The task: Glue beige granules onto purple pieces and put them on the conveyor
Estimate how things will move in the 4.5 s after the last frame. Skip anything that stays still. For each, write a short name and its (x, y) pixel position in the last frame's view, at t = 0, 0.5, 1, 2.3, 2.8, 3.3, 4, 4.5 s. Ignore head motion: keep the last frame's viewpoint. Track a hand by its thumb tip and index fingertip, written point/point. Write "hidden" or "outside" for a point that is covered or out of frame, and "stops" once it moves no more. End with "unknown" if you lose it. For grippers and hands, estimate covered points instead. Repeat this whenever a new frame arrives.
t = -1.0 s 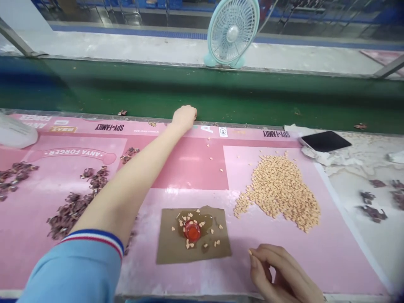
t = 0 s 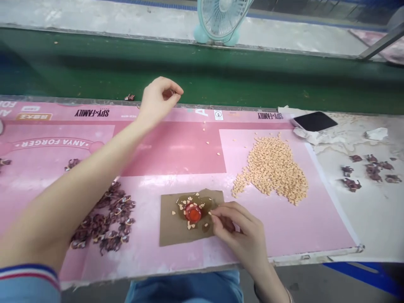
purple plastic piece: (173, 91) (111, 204) (166, 241) (188, 231) (161, 82) (206, 112) stops
purple plastic piece: (130, 98) (130, 98) (130, 98) (130, 98) (130, 98) (223, 88) (185, 179) (165, 228)
beige granule: (210, 213) (202, 214) (201, 216) (193, 228) hidden hidden hidden hidden
left hand: (173, 98)/(181, 95) (117, 211)/(116, 207) (163, 233)/(171, 228) (180, 228)/(186, 229) (158, 86)/(154, 85) (198, 100)/(201, 98) (198, 103)/(196, 106) (181, 239)/(186, 235)
right hand: (216, 213)/(211, 220) (208, 213)/(204, 221) (209, 218)/(204, 224) (225, 239)/(213, 218) unknown

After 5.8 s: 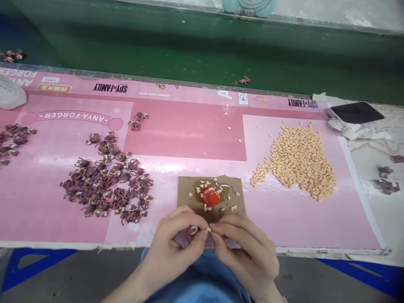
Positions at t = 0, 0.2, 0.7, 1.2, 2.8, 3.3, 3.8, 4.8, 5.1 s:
purple plastic piece: (194, 231) (192, 232) (194, 218) (194, 225) (165, 36) (230, 66) stops
bunch of purple pieces: (13, 56) (13, 56) (13, 56) (13, 56) (13, 56) (119, 30) (121, 44) hidden hidden
beige granule: (209, 229) (206, 226) (222, 199) (222, 205) hidden hidden hidden hidden hidden
left hand: (207, 230)/(209, 239) (203, 226)/(211, 235) (189, 215)/(204, 208) (183, 215)/(189, 210) (164, 57)/(157, 53) (124, 64)/(114, 64) (111, 65)/(106, 65) (140, 150)/(130, 156) (176, 199)/(172, 209)
right hand: (218, 228)/(212, 232) (213, 222)/(209, 229) (229, 198)/(225, 202) (231, 203)/(225, 210) unknown

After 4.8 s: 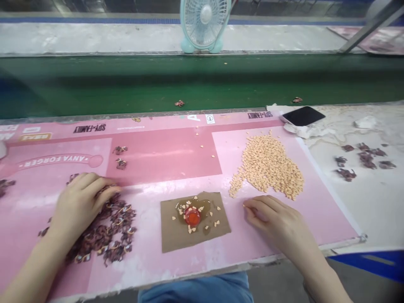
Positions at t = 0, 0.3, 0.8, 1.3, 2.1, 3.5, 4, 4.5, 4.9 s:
purple plastic piece: hidden (140, 238) (169, 258) (167, 254) (155, 236) (126, 247) (153, 260) (189, 276) (192, 253)
beige granule: hidden (211, 235) (188, 244) (192, 237) hidden hidden hidden hidden hidden
left hand: (119, 185)/(112, 191) (153, 229)/(148, 241) (179, 244)/(169, 268) (180, 242)/(170, 262) (155, 238)/(157, 229) (131, 246)/(131, 236) unknown
right hand: (252, 203)/(248, 209) (219, 230)/(215, 237) (194, 240)/(190, 248) (198, 231)/(195, 242) (218, 219)/(214, 225) (249, 202)/(246, 200) (237, 191)/(236, 201) (234, 230)/(232, 242) (212, 273)/(198, 270)

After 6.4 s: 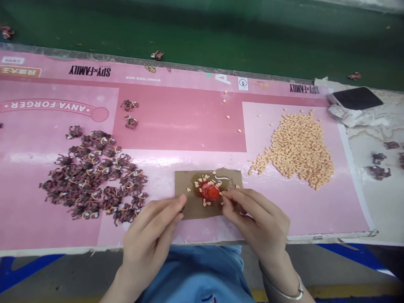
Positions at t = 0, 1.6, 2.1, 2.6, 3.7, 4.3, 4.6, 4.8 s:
purple plastic piece: hidden (204, 182) (199, 12) (257, 22) stops
purple plastic piece: (157, 56) (157, 56) (157, 56) (269, 38) (147, 151) (192, 229) stops
left hand: (172, 215)/(186, 197) (199, 179)/(199, 174) (177, 43)/(170, 38) (226, 67)/(224, 59) (150, 151)/(147, 146) (199, 220)/(211, 233) stops
right hand: (230, 194)/(222, 199) (260, 201)/(252, 181) unknown

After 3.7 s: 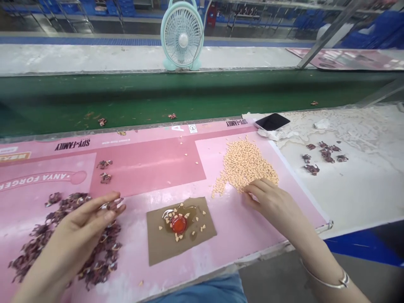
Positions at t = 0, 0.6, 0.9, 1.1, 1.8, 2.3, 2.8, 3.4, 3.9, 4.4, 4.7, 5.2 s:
purple plastic piece: (114, 205) (161, 271) (163, 268) (163, 267) (153, 255) (158, 255) (168, 264) (169, 214) (143, 115) (166, 116) stops
purple plastic piece: (102, 122) (102, 122) (102, 122) (102, 122) (102, 122) (102, 122) (102, 122) (102, 122) (102, 122) (201, 107) (202, 106) (138, 194)
beige granule: hidden (175, 258) (173, 255) (174, 255) (184, 223) (182, 234) (168, 255) hidden hidden hidden hidden hidden
left hand: (118, 202)/(117, 198) (165, 257)/(173, 266) (165, 256)/(173, 264) (165, 257)/(172, 267) (153, 258)/(149, 248) (150, 248)/(161, 240) (158, 251)/(166, 250) (162, 218)/(167, 215) (144, 113)/(140, 110) (199, 118)/(197, 112) (191, 114)/(187, 112) (148, 194)/(147, 193)
right hand: (245, 191)/(245, 199) (181, 252)/(175, 259) (181, 250)/(173, 255) (180, 251)/(172, 258) (191, 222)/(185, 226) (188, 232)/(182, 239) (175, 251)/(168, 254) (224, 220)/(217, 200) unknown

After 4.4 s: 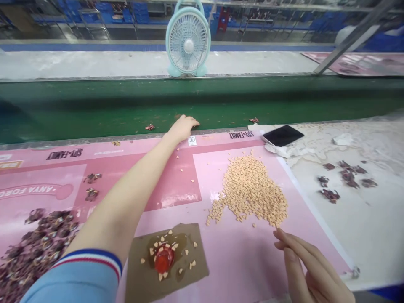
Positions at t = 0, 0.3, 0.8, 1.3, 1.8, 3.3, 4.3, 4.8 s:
purple plastic piece: (195, 126) (184, 125) (114, 228) outside hidden outside (114, 134) (115, 143)
left hand: (200, 128)/(198, 122) (191, 124)/(187, 121) (124, 229)/(125, 226) outside outside outside/(142, 302) (117, 131)/(120, 129) (93, 148)/(99, 144)
right hand: (283, 252)/(274, 239) (263, 234)/(258, 228) (251, 227)/(247, 225) outside outside outside (232, 264)/(235, 235) outside

